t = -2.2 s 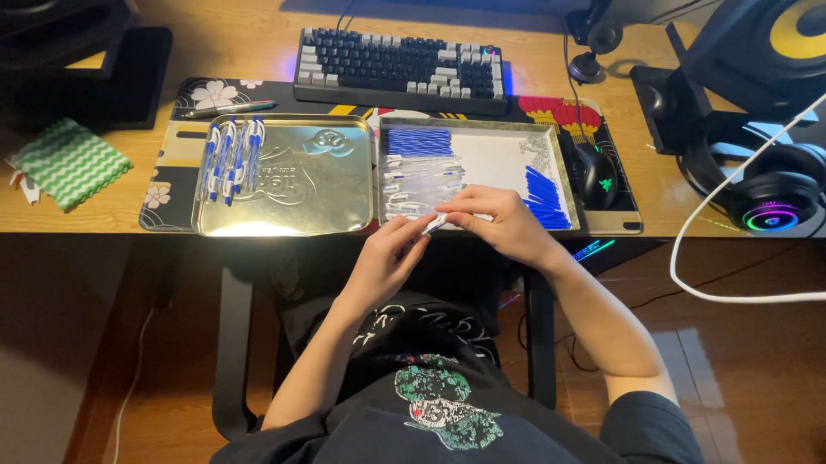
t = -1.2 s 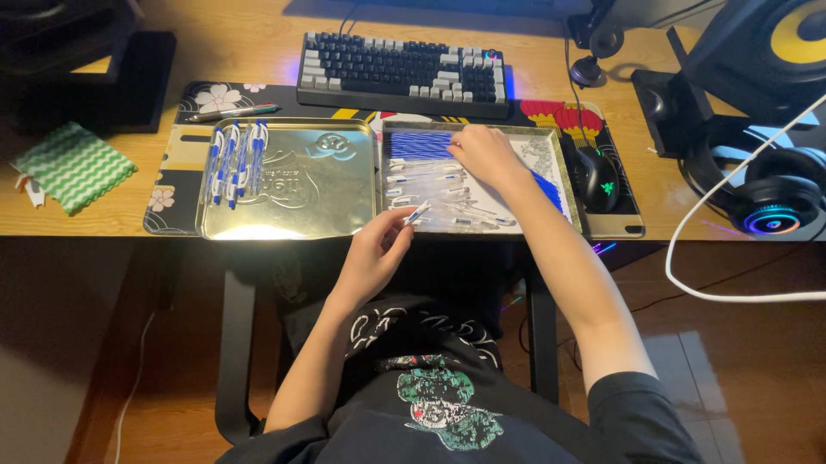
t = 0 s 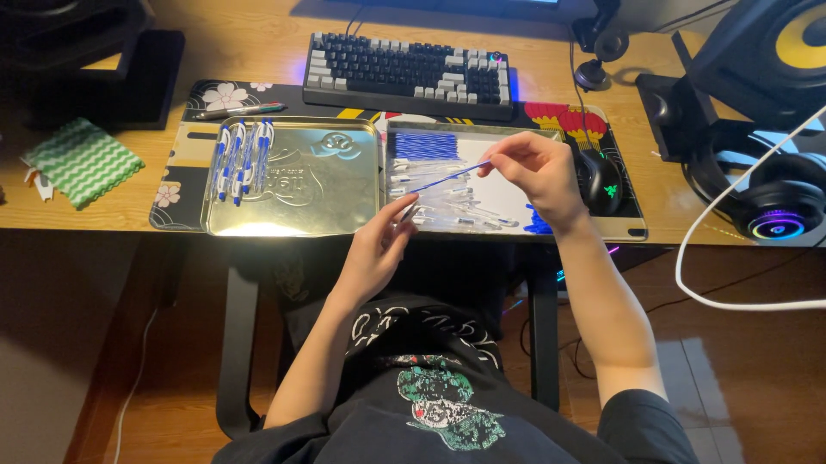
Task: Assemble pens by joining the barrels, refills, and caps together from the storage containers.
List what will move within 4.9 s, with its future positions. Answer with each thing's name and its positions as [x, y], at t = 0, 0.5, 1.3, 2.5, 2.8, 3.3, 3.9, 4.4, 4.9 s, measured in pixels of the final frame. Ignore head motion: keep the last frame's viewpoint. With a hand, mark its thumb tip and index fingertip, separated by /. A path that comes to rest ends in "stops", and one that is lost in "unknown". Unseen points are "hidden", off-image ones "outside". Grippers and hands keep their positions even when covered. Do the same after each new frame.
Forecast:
clear pen barrel with white clip: [405, 215] [402, 214] [408, 221] [422, 230] [420, 230] [418, 227] [425, 247] stops
thin blue ink refill: [447, 178] [454, 189] [460, 193] hidden hidden hidden hidden hidden hidden
blue pen plunger cap: hidden hidden hidden hidden hidden [536, 194] [466, 231] [453, 237] [456, 237]
left hand: [409, 231]/[418, 194] [405, 225]/[411, 194] [415, 233]/[426, 202] [426, 238]/[432, 223] [424, 238]/[432, 222] [422, 237]/[430, 213] [444, 246]/[446, 233] stops
right hand: [486, 161]/[485, 157] [493, 170]/[492, 169] [498, 170]/[497, 169] [553, 198]/[546, 197] [547, 208]/[545, 207] [532, 204]/[530, 197] [472, 227]/[474, 216] [456, 238]/[453, 227] [464, 233]/[464, 219]

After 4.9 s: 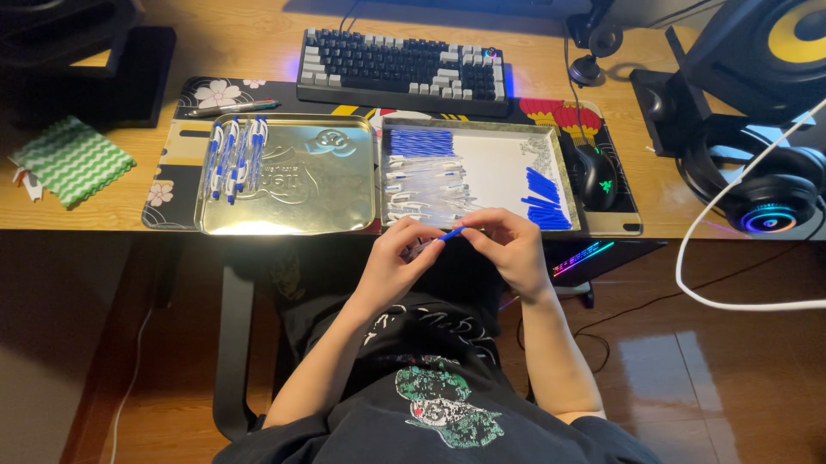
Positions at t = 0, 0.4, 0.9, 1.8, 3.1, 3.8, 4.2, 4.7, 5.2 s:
clear pen barrel with white clip: [423, 245] [423, 246] [427, 247] [451, 240] [458, 245] [417, 212] [339, 195] [308, 176] [326, 179]
left hand: [444, 244]/[446, 234] [444, 245]/[445, 235] [444, 250]/[448, 238] [441, 246]/[448, 238] [449, 252]/[455, 239] [407, 221]/[417, 214] [345, 191]/[341, 172] [307, 178]/[295, 170] [311, 193]/[313, 187]
right hand: [460, 231]/[460, 217] [453, 240]/[454, 232] [446, 248]/[448, 242] [474, 235]/[459, 225] [481, 233]/[459, 238] [493, 228]/[465, 219] [500, 231]/[478, 222] [502, 231]/[482, 226] [506, 231]/[490, 227]

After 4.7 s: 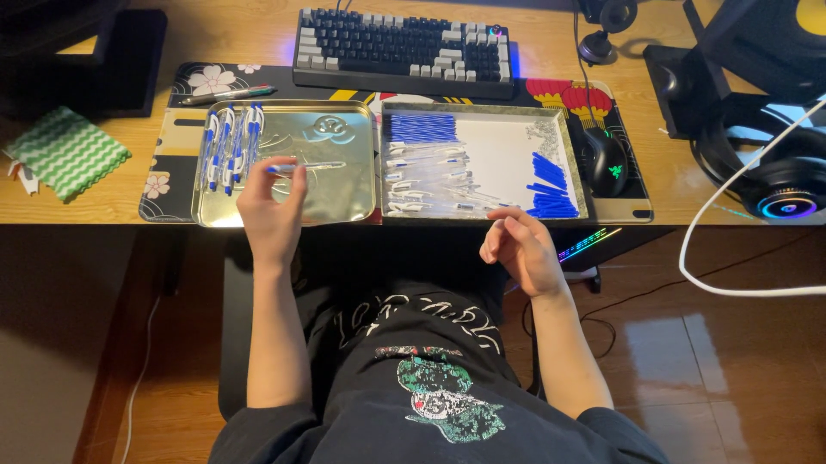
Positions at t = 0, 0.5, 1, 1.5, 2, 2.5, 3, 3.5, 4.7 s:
clear pen barrel with white clip: [305, 168] [325, 169] [310, 149] [279, 137] [268, 135] [266, 136] [261, 144] stops
clear pen barrel with white clip: hidden hidden hidden hidden hidden hidden [420, 148] [410, 153] [400, 225]
left hand: [305, 168]/[293, 160] [312, 183]/[313, 176] [305, 167]/[307, 167] [282, 161]/[280, 165] [279, 161]/[270, 163] [279, 162]/[269, 164] [312, 164]/[306, 153] [398, 194]/[397, 185] [400, 208]/[420, 203]
right hand: [508, 220]/[487, 215] [512, 221]/[496, 216] [507, 226]/[488, 224] [516, 208]/[498, 205] [479, 180]/[464, 180] [448, 165]/[445, 154] [448, 163]/[450, 159] [447, 158]/[446, 150] [529, 131]/[522, 132]

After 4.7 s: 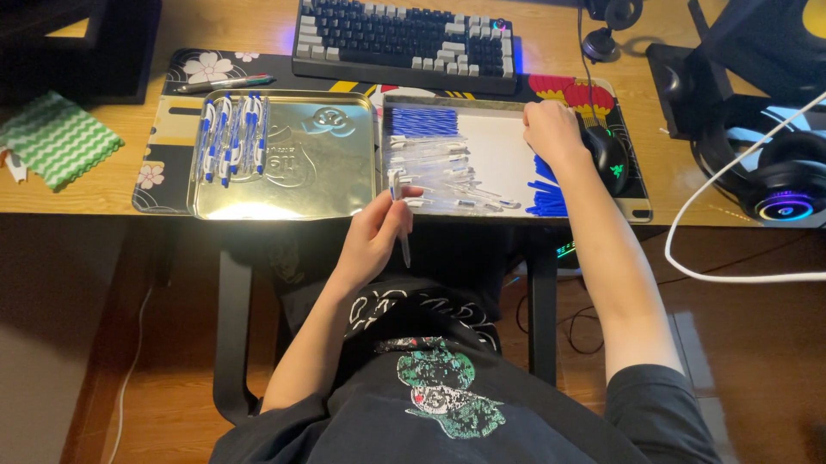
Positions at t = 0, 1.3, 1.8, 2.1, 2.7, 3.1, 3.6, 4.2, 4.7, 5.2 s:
clear pen barrel with white clip: [400, 219] [418, 200] [423, 204] [423, 203] [437, 220] [436, 222] [419, 207] [375, 188] [389, 203] [389, 204]
left hand: [401, 201]/[421, 197] [419, 210]/[429, 191] [421, 211]/[434, 198] [424, 210]/[433, 196] [438, 227]/[443, 214] [436, 229]/[443, 213] [425, 222]/[434, 193] [386, 188]/[392, 166] [409, 206]/[412, 193] [407, 204]/[411, 194]
right hand: [529, 126]/[523, 127] [448, 202]/[439, 195] [446, 191]/[439, 184] [437, 184]/[430, 173] [444, 126]/[449, 124] [449, 126]/[452, 120] [450, 122]/[456, 119] [481, 164]/[474, 161] [482, 170]/[475, 167] [484, 175]/[476, 173]

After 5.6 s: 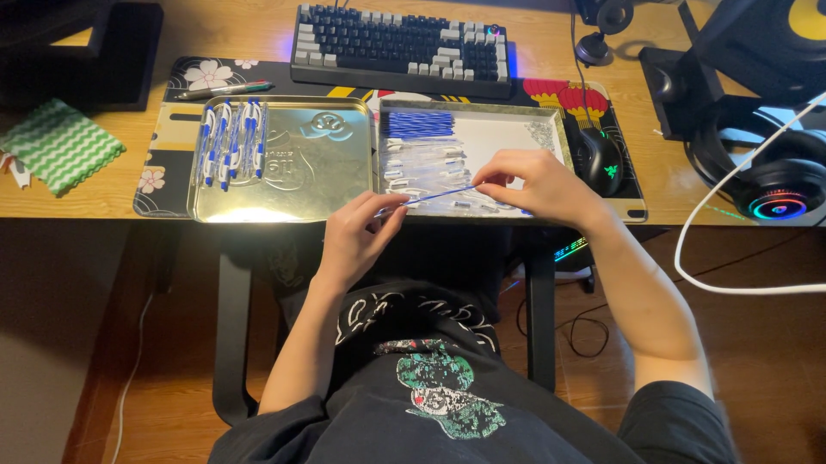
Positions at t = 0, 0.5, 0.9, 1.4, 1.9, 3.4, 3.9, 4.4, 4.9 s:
clear pen barrel with white clip: [386, 211] [389, 215] [389, 211] [388, 210] [390, 213] [417, 229] [421, 235] [433, 231] [441, 230]
blue pen plunger cap: hidden hidden hidden hidden [529, 174] [452, 221] [453, 229] [455, 223] [461, 226]
left hand: [403, 211]/[409, 203] [406, 211]/[411, 205] [405, 211]/[402, 200] [406, 210]/[404, 201] [407, 213]/[406, 202] [437, 228]/[440, 219] [443, 236]/[443, 228] [441, 238]/[448, 216] [436, 233]/[444, 225]
right hand: [479, 189]/[474, 184] [476, 187]/[471, 187] [502, 169]/[499, 164] [526, 186]/[528, 185] [517, 180]/[527, 174] [471, 218]/[466, 209] [464, 232]/[457, 224] [460, 223]/[460, 210] [464, 227]/[462, 220]

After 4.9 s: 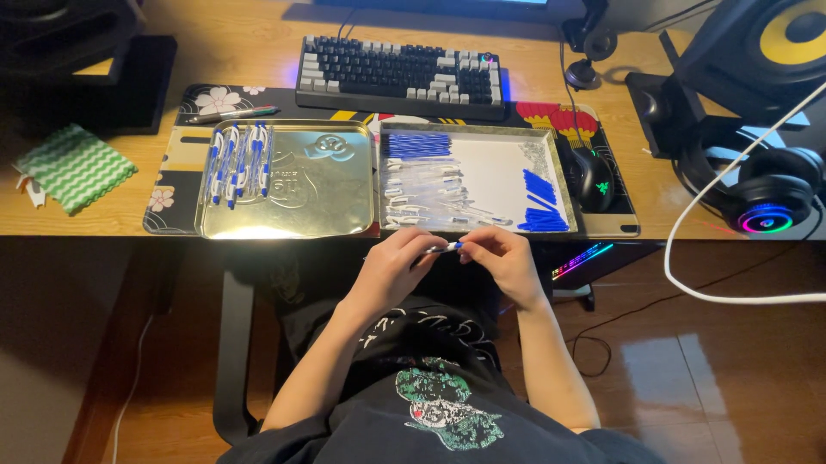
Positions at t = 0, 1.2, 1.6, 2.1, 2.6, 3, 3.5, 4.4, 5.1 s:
clear pen barrel with white clip: [439, 249] [444, 252] [443, 254] [442, 256] [416, 227] [397, 228] [393, 231] [279, 201] [330, 176]
black computer mouse with green logo: [592, 179] [592, 179] [592, 179] [592, 179] [592, 179] [591, 173] [583, 166] [574, 171] [576, 171]
left hand: [435, 252]/[442, 244] [443, 253]/[441, 246] [442, 255]/[441, 248] [441, 257]/[443, 250] [421, 233]/[431, 229] [400, 218]/[407, 204] [382, 208]/[366, 171] [263, 188]/[231, 163] [317, 206]/[318, 188]
right hand: [461, 246]/[460, 239] [474, 251]/[454, 247] [471, 253]/[454, 250] [467, 257]/[454, 251] [625, 159]/[624, 153] [584, 163]/[603, 147] [576, 173]/[589, 150] [578, 177]/[589, 153] [573, 182]/[583, 159]

